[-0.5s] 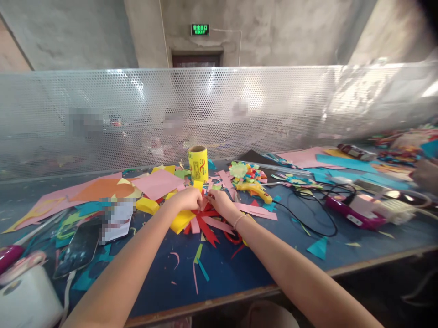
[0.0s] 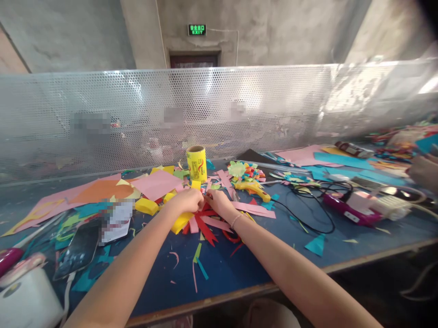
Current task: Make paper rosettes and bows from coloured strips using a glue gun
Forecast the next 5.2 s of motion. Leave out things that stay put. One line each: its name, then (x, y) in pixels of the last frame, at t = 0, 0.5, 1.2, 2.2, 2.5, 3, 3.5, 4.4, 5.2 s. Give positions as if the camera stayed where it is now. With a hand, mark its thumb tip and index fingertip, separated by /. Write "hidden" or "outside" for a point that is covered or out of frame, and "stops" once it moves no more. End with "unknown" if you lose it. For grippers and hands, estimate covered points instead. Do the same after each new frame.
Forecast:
yellow glue gun: (253, 188) (253, 188) (253, 188) (253, 188) (253, 188) (253, 181) (254, 175) (227, 172) (223, 175)
yellow paper strip loop: (146, 207) (146, 207) (146, 207) (149, 208) (151, 204) (142, 177) (179, 185) (189, 197) (185, 196)
left hand: (194, 208)/(200, 212) (195, 207)/(201, 211) (194, 208)/(199, 213) (139, 212)/(153, 203) (142, 204)/(151, 200) (149, 190)/(148, 177) (184, 189)/(179, 186) (193, 200)/(191, 194) (189, 197)/(187, 191)
right hand: (206, 197)/(206, 200) (208, 198)/(205, 196) (212, 205)/(202, 205) (219, 198)/(212, 198) (219, 197)/(212, 197) unknown

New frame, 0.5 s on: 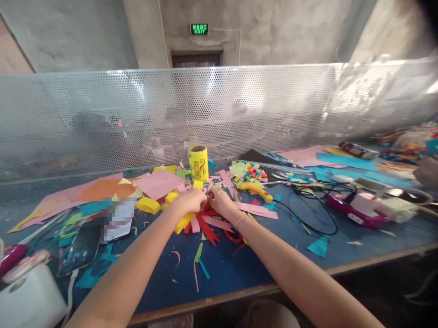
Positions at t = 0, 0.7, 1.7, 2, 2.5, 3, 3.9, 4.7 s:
yellow glue gun: (255, 188) (255, 188) (255, 188) (255, 188) (255, 181) (256, 175) (229, 172) (225, 175)
yellow paper strip loop: (149, 206) (149, 206) (150, 207) (153, 203) (144, 176) (181, 184) (191, 197) (187, 195)
left hand: (196, 207)/(202, 211) (196, 208)/(201, 212) (141, 211)/(154, 202) (144, 203)/(152, 200) (151, 189)/(150, 176) (186, 189)/(181, 185) (194, 199)/(193, 194) (191, 197)/(189, 191)
right hand: (209, 198)/(207, 196) (213, 205)/(204, 204) (221, 198)/(213, 198) (220, 197)/(213, 197) unknown

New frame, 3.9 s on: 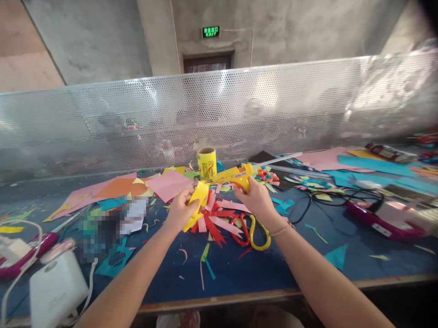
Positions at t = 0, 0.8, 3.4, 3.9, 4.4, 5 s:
pink, red and yellow paper rosette: (207, 215) (207, 215) (207, 215) (199, 214) stops
yellow glue gun: (236, 175) (232, 177) (293, 196) stops
yellow paper strip loop: (198, 198) (194, 196) (212, 222) (235, 205) (230, 216) (243, 215)
left hand: (202, 200)/(200, 195) (198, 198)/(197, 192) (205, 212)/(210, 212) (192, 228)/(193, 225) (198, 245)/(196, 240) (192, 239)/(193, 228)
right hand: (235, 187)/(244, 189) (233, 188)/(239, 191) (212, 205)/(208, 198) (245, 204)/(249, 203) (237, 219)/(242, 215) (251, 224)/(251, 217)

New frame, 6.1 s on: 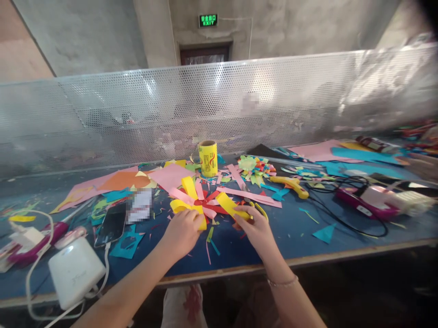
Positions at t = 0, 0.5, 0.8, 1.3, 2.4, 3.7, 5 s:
yellow glue gun: (291, 184) (291, 184) (291, 184) (291, 184) (291, 184) (283, 163) (246, 164)
yellow paper strip loop: (231, 205) (226, 204) (218, 207) (225, 201) (244, 200) (208, 188) (215, 194)
left hand: (198, 229)/(203, 222) (200, 205)/(205, 205) (199, 210)/(201, 211) (202, 205)/(203, 204) (246, 210)/(240, 195) (208, 183)/(206, 189) (210, 189)/(214, 195)
right hand: (233, 213)/(235, 210) (228, 212)/(230, 208) (219, 212)/(221, 209) (230, 206)/(231, 198) (245, 211)/(242, 204) (282, 169)/(280, 170) (247, 173)/(253, 177)

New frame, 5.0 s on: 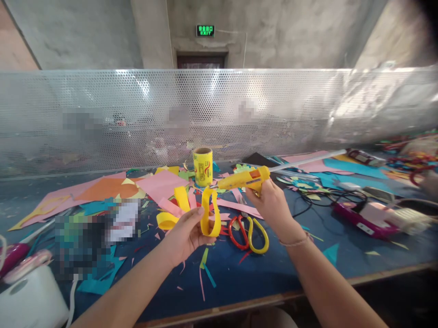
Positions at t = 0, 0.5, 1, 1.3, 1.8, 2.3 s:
yellow glue gun: (247, 179) (255, 178) (285, 189) (300, 195) stops
yellow paper strip loop: (211, 212) (208, 209) (193, 201) (197, 197) (188, 190) (188, 192)
left hand: (206, 207)/(210, 212) (201, 204)/(206, 208) (191, 199)/(189, 199) (186, 197)/(183, 195) (191, 200)/(188, 194) (192, 201)/(189, 195)
right hand: (246, 188)/(253, 191) (252, 187)/(261, 186) unknown

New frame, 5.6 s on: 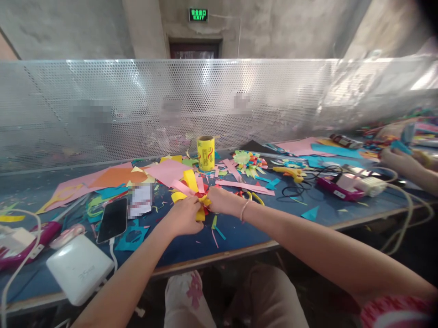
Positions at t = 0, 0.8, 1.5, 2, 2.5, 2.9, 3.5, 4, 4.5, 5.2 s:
pink, red and yellow paper rosette: (196, 196) (197, 195) (197, 195) (197, 196) (197, 196) (197, 196) (199, 196) (203, 193) (192, 208) (198, 208)
yellow paper strip loop: (204, 204) (205, 202) (204, 201) (203, 201) (203, 204) (202, 203) (208, 209) (226, 184) (217, 199) hidden
left hand: (200, 223)/(201, 212) (199, 223)/(203, 213) (197, 222)/(201, 212) (196, 221)/(201, 215) (190, 215)/(200, 213) (183, 214)/(194, 208) (191, 206)/(195, 203) (193, 180)/(196, 177) (194, 189)/(196, 191) (178, 207)/(187, 205)

